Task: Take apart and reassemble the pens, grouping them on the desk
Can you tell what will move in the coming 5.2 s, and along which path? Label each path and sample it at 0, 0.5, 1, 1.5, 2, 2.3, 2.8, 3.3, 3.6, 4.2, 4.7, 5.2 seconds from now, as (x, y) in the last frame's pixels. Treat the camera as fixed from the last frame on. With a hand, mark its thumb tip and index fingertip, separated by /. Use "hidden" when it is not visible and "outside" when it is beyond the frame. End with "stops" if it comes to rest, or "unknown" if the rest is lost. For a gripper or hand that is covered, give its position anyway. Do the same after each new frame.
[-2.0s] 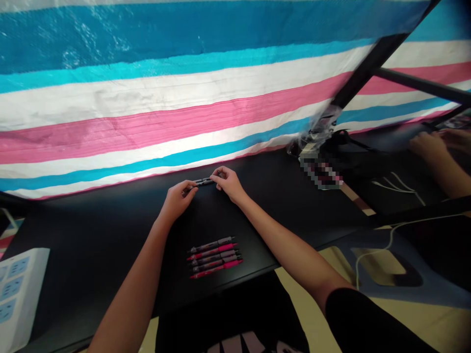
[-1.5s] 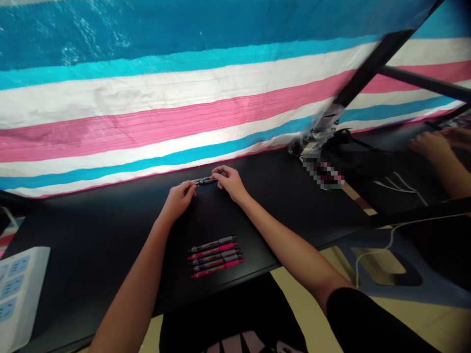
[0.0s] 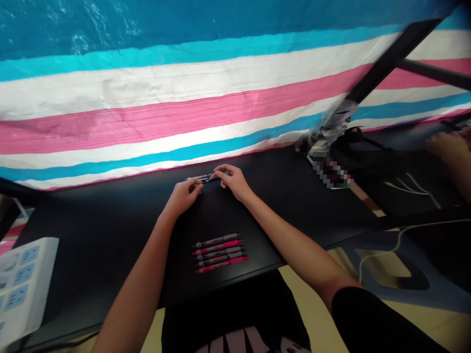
left hand: (202, 186)/(202, 189) (202, 186)/(201, 188) (203, 186)/(202, 186) (203, 185)/(203, 186) (202, 184)/(202, 186) (202, 184)/(202, 186) (202, 183)/(200, 184) (201, 184)/(200, 185) (202, 184)/(201, 186) (204, 185)/(204, 186) (198, 180)/(199, 183) (195, 180)/(195, 174)
right hand: (214, 171)/(215, 172) (214, 171)/(215, 172) (213, 171)/(214, 172) (212, 173)/(212, 174) (212, 173)/(213, 174) (208, 176)/(211, 178) (229, 157)/(221, 171) (220, 166)/(213, 171) (218, 167)/(212, 174) (214, 171)/(206, 179) (222, 164)/(213, 171) (212, 178)/(213, 174)

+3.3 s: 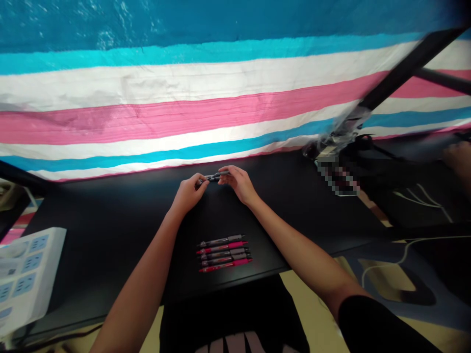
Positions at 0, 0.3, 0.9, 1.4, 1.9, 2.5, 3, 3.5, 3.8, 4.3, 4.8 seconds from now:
left hand: (207, 183)/(206, 184) (208, 183)/(207, 185) (210, 184)/(210, 185) (205, 179)/(205, 181) (202, 179)/(202, 173) (201, 176)/(204, 174) (198, 175)/(203, 173) (203, 178)/(201, 175) (202, 178)/(202, 174) (208, 185)/(210, 182) (207, 185)/(210, 182)
right hand: (228, 166)/(220, 171) (226, 167)/(219, 173) (222, 170)/(213, 178) (231, 164)/(221, 171) (219, 177)/(220, 174) (223, 170)/(223, 176) (223, 172)/(224, 173) (223, 176)/(226, 173) (223, 177)/(225, 175) (217, 182)/(217, 175) (219, 180)/(220, 177)

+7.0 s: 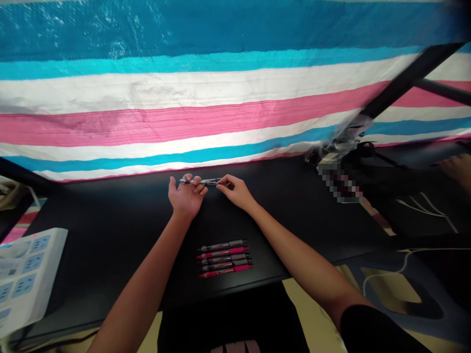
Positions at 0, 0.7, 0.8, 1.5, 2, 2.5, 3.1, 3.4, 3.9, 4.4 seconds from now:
left hand: (175, 171)/(190, 183) (179, 174)/(190, 181) (180, 175)/(189, 179) (181, 176)/(185, 171) (183, 177)/(184, 169) (183, 176)/(185, 175) (184, 175)/(184, 174) stops

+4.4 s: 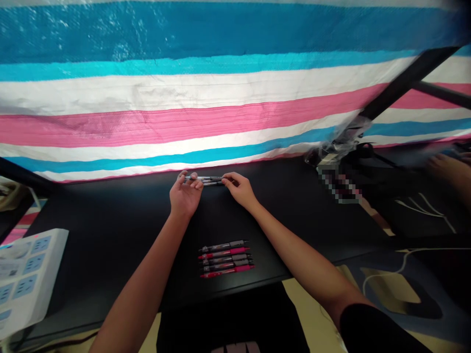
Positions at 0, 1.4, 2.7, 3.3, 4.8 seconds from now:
gray and black gel pen: (223, 246) (223, 246) (224, 246) (221, 223) (215, 188)
left hand: (187, 174)/(185, 174) (196, 185)/(196, 183) (236, 243)/(230, 235) (229, 224)/(228, 221) (212, 192)/(214, 188)

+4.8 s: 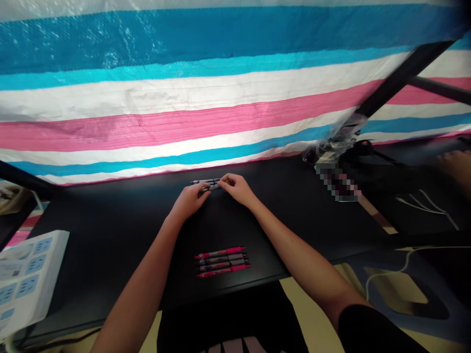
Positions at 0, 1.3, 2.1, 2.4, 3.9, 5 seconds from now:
right hand: (217, 183)/(220, 184) (226, 174)/(227, 175) (222, 176)/(226, 179) (221, 177)/(219, 176) (219, 182)/(217, 176) (221, 179)/(220, 179)

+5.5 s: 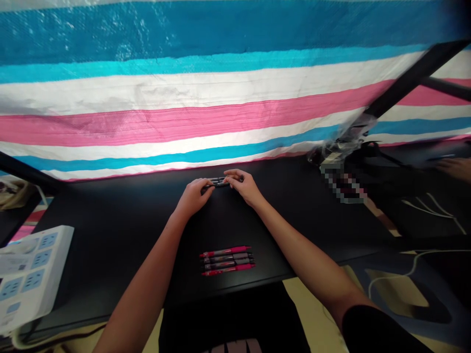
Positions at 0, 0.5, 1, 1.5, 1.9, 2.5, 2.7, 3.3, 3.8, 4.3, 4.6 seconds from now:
right hand: (225, 178)/(224, 174) (225, 178)/(225, 174) (224, 179)/(224, 177) (222, 182)/(223, 180) (223, 182)/(223, 180) (226, 178)/(223, 178) (224, 180)/(222, 179) (225, 179)/(222, 180) (222, 181)/(219, 182) (244, 162)/(232, 177) (243, 163)/(227, 176)

